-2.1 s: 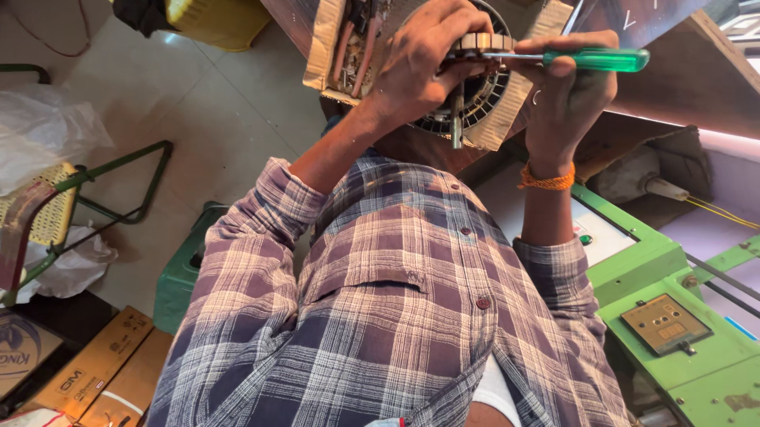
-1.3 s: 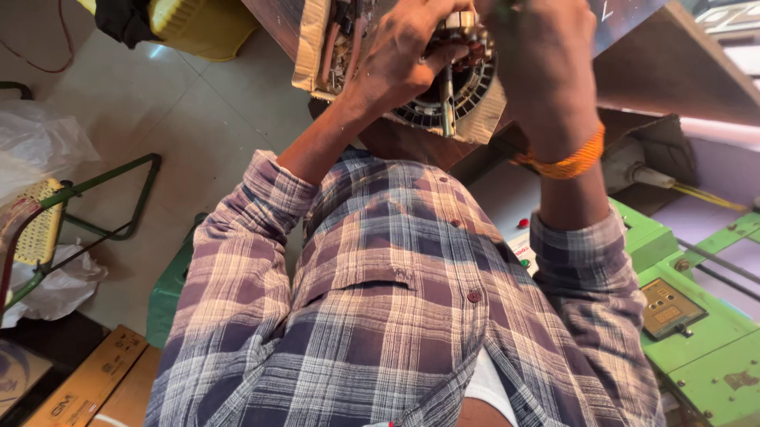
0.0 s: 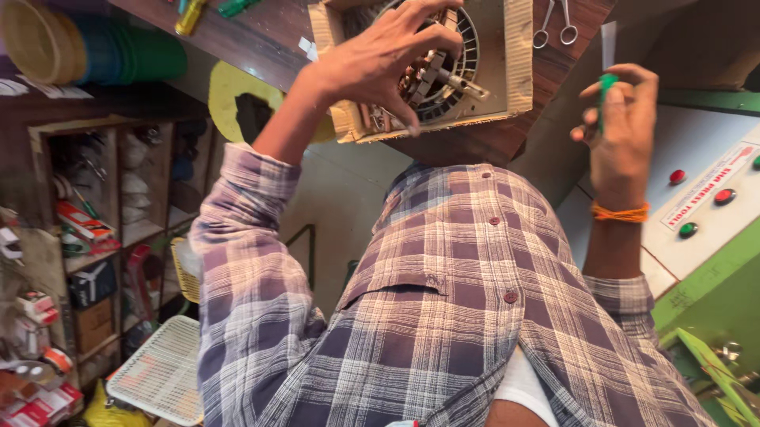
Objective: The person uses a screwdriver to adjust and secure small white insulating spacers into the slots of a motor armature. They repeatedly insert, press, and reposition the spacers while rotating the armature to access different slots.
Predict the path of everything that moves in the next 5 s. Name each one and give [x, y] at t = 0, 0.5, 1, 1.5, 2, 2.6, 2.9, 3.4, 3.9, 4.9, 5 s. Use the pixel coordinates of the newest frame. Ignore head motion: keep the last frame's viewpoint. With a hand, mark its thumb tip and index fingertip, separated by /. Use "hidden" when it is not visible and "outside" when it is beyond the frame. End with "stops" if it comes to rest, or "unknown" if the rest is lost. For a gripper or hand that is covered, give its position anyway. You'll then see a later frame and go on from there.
copper-wound motor armature: [432, 66] [421, 53] [430, 38] [420, 64] [423, 71] [426, 67] [425, 66] [432, 63] [424, 64] [422, 59] [428, 58]
green-handled screwdriver: [607, 90] [686, 81] [600, 57] [644, 98] [511, 120] [482, 128] [470, 124] [500, 109] [515, 86] [493, 102] [508, 85]
left hand: [412, 131]/[455, 47] [436, 131]/[403, 5] [461, 85]/outside [464, 125]/[400, 48] [460, 124]/[396, 48] [467, 121]/[402, 38] [467, 114]/[403, 36] [476, 107]/[412, 27] [460, 114]/[397, 31] [456, 111]/[394, 24] [464, 100]/[406, 16]
right hand: [606, 96]/[610, 74] [663, 121]/[694, 84] [571, 118]/[608, 58] [645, 134]/[644, 89] [481, 127]/[518, 106] [452, 119]/[484, 112] [447, 115]/[466, 103] [479, 98]/[497, 91] [546, 109]/[510, 79] [473, 110]/[464, 86] [488, 91]/[475, 72]

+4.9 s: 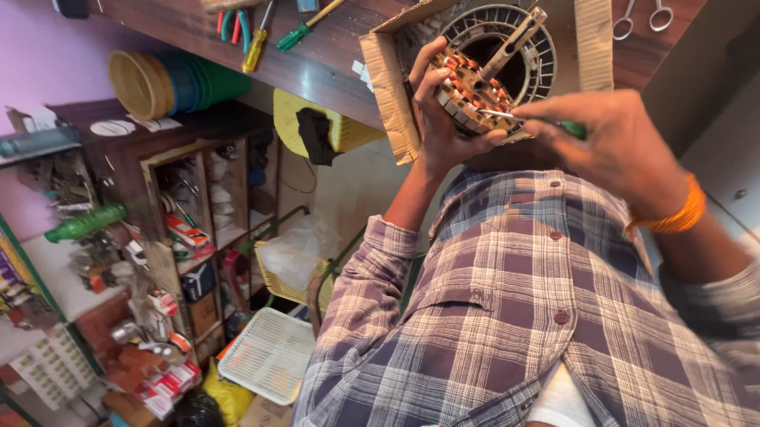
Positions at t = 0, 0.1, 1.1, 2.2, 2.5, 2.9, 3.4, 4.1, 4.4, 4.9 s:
copper-wound motor armature: [474, 91] [480, 87] [479, 76] [541, 51] [547, 58] [545, 57] [550, 60] [542, 58] [539, 68] [515, 86]
green-handled screwdriver: [552, 122] [568, 103] [601, 126] [661, 100] [600, 127] [575, 109] [568, 103] [702, 104] [663, 130] [722, 97]
left hand: [512, 135]/[444, 64] [520, 122]/[456, 52] [523, 110]/[454, 43] [524, 95]/[530, 65] [532, 94]/[527, 51] [532, 94]/[526, 63] [533, 100]/[528, 67] [521, 92]/[508, 68] [517, 89]/[532, 53] [512, 110]/[491, 84]
right hand: [531, 131]/[520, 109] [546, 112]/[531, 93] [609, 118]/[601, 75] [660, 105]/[653, 71] [586, 128]/[582, 100] [571, 131]/[563, 98] [586, 141]/[567, 99] [716, 83]/[697, 72] [660, 137]/[677, 90] [686, 128]/[721, 76]

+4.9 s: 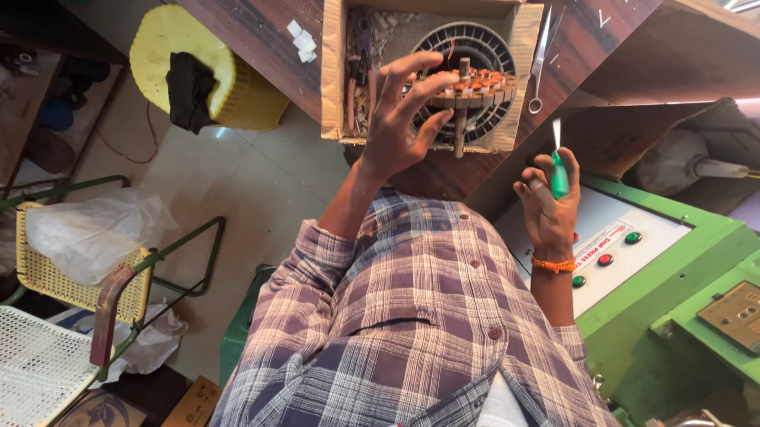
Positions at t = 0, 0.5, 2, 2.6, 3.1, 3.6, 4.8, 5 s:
green-handled screwdriver: [558, 166] [564, 153] [591, 139] [649, 123] [553, 93] [533, 105] [538, 127] [529, 125]
left hand: [451, 114]/[453, 77] [456, 120]/[457, 87] [465, 117]/[463, 79] [476, 112]/[477, 58] [481, 112]/[485, 68] [477, 112]/[490, 73] [456, 107]/[453, 68] [452, 99]/[454, 76]
right hand: [536, 181]/[559, 152] [571, 157]/[558, 143] [621, 140]/[590, 131] [625, 127]/[684, 105] [526, 94]/[562, 75] [501, 104]/[527, 90] [505, 119]/[528, 111] [499, 117]/[521, 108]

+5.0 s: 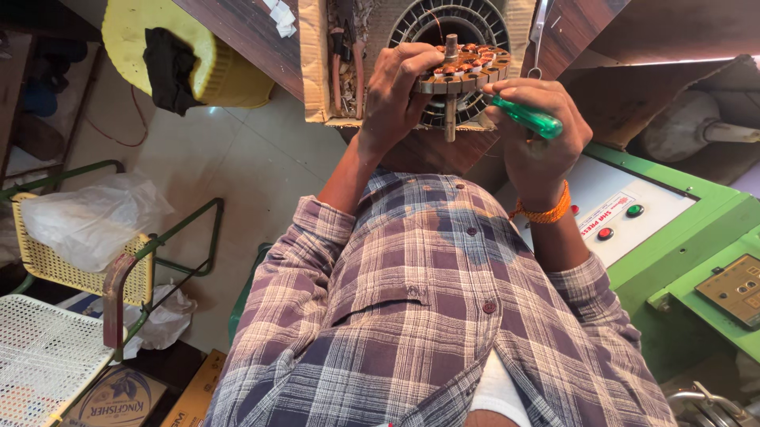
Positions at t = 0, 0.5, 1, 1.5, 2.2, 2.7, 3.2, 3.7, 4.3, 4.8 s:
green-handled screwdriver: [518, 113] [549, 130] [539, 120] [503, 136] [556, 97] [532, 92] [534, 92] [580, 93] [535, 99] [551, 82]
left hand: [436, 80]/[436, 54] [443, 71]/[453, 48] [456, 97]/[464, 63] [459, 87]/[464, 71] [461, 102]/[476, 47] [467, 100]/[482, 65] [457, 103]/[477, 67] [442, 92]/[455, 62] [455, 101]/[464, 75] [447, 94]/[458, 59]
right hand: [484, 104]/[508, 94] [518, 124]/[539, 112] [507, 110]/[529, 101] [477, 126]/[497, 118] [529, 96]/[550, 83] [501, 90]/[520, 77] [503, 86]/[522, 72] [550, 89]/[566, 75] [499, 97]/[521, 76] [526, 75]/[537, 65]

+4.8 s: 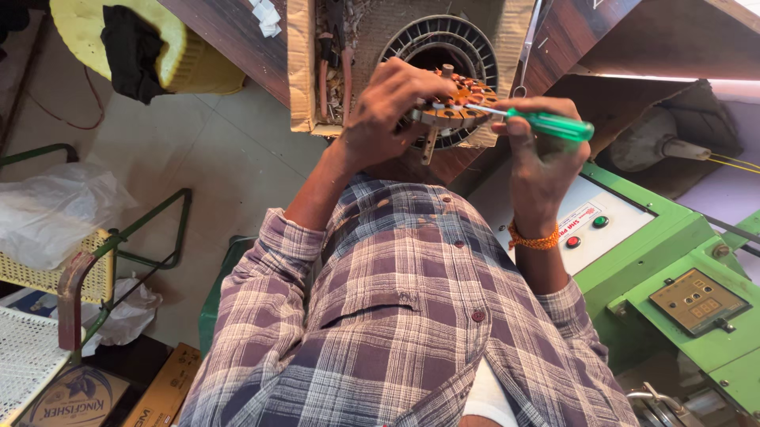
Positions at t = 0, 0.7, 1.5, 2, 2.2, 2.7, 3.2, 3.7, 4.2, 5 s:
copper-wound motor armature: [451, 102] [451, 99] [419, 100] [422, 97] [420, 94] [414, 75] [421, 71] [423, 70] [425, 83] [438, 97]
green-handled screwdriver: [532, 120] [539, 149] [455, 147] [494, 147] [485, 132] [476, 107] [479, 100] [484, 100] [518, 134] [505, 157]
left hand: [436, 117]/[450, 90] [440, 126]/[454, 98] [405, 115]/[420, 93] [415, 113]/[425, 92] [411, 110]/[423, 88] [408, 90]/[418, 61] [415, 88]/[425, 56] [420, 86]/[429, 56] [417, 99]/[427, 51] [424, 116]/[441, 86]
right hand: [511, 112]/[520, 102] [522, 146]/[528, 133] [435, 140]/[450, 131] [487, 150]/[485, 135] [486, 135]/[480, 118] [473, 109]/[467, 95] [477, 99]/[472, 86] [485, 97]/[476, 88] [519, 141]/[515, 118] [486, 150]/[502, 143]

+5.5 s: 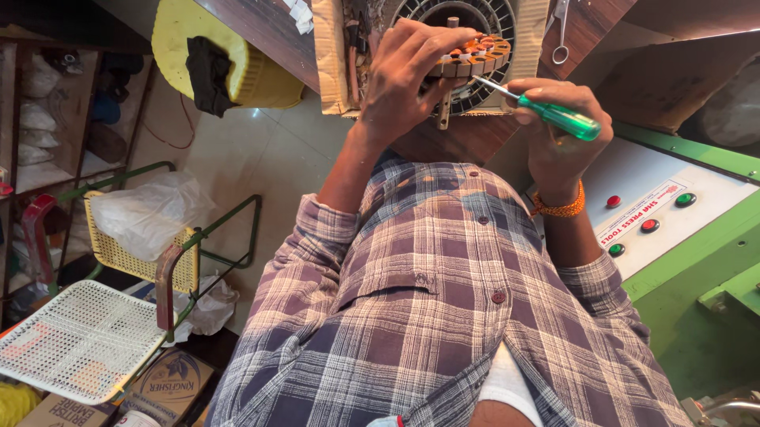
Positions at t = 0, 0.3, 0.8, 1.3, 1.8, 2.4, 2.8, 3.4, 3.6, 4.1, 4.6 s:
copper-wound motor armature: [463, 56] [462, 40] [457, 41] [458, 19] [450, 55] [446, 57] [453, 56] [464, 58] [465, 60] [463, 57] [459, 58]
green-handled screwdriver: [541, 109] [549, 73] [547, 68] [609, 90] [543, 132] [505, 115] [492, 123] [521, 95] [523, 89] [551, 99] [552, 127]
left hand: [457, 79]/[465, 33] [463, 57]/[458, 25] [463, 56]/[459, 24] [461, 37]/[461, 2] [442, 75]/[450, 38] [439, 81]/[455, 45] [448, 79]/[461, 51] [461, 83]/[470, 56] [462, 85]/[472, 59] [459, 81]/[466, 34] [440, 78]/[452, 47]
right hand: [515, 107]/[535, 92] [536, 74]/[544, 56] [535, 70]/[539, 52] [588, 82]/[603, 60] [536, 131]/[541, 121] [487, 108]/[482, 84] [473, 115]/[473, 89] [511, 101]/[500, 87] [511, 100]/[515, 87] [533, 101]/[540, 93] [560, 120]/[551, 118]

